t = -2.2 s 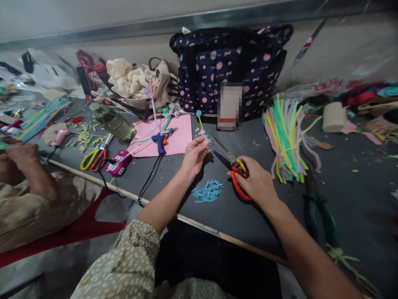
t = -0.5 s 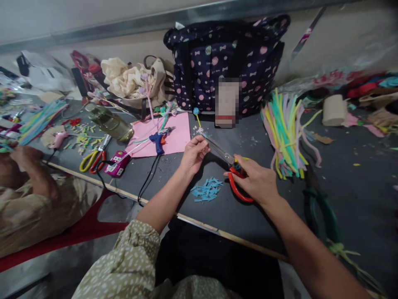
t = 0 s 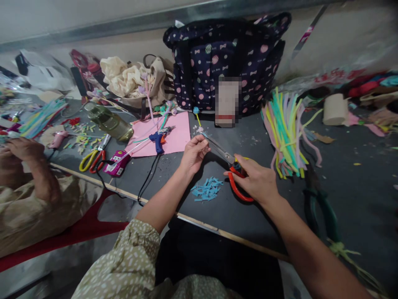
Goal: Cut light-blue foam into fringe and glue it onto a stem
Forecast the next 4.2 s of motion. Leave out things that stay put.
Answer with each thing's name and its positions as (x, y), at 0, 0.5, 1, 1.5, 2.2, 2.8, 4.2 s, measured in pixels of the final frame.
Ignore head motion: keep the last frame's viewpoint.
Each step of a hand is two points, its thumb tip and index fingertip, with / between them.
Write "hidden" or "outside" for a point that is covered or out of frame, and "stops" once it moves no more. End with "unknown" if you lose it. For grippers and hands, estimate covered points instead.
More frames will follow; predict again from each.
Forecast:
scissors with red and yellow handles: (231, 162) (231, 163) (236, 160) (238, 159) (237, 160) (253, 153) (238, 163)
small light-blue foam piece: (206, 138) (206, 139) (207, 137) (211, 168) (204, 141) (204, 139) hidden
small light-blue foam piece: hidden hidden hidden hidden hidden (238, 167) (204, 139)
left hand: (209, 141)/(204, 139) (209, 140)/(205, 139) (208, 140)/(204, 137) (214, 171)/(216, 169) (202, 148)/(207, 132) (233, 166)/(233, 166) (205, 137)/(202, 139)
right hand: (229, 171)/(236, 155) (229, 171)/(235, 156) (231, 166)/(242, 155) (235, 164)/(245, 162) (233, 166)/(244, 156) (246, 156)/(253, 152) (232, 168)/(238, 159)

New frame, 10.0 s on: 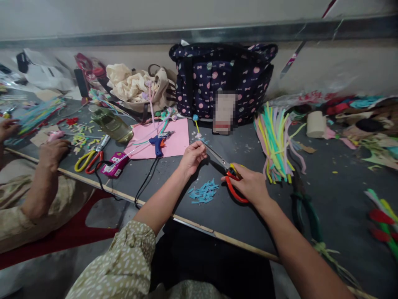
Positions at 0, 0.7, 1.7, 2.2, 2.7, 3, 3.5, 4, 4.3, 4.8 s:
right hand: (225, 174)/(230, 171) (225, 174)/(232, 167) (226, 173)/(234, 167) (224, 174)/(232, 165) (224, 175)/(232, 166) (225, 175)/(232, 166) (225, 175)/(231, 167) (225, 173)/(231, 168) (225, 172)/(236, 164) (227, 172)/(236, 165)

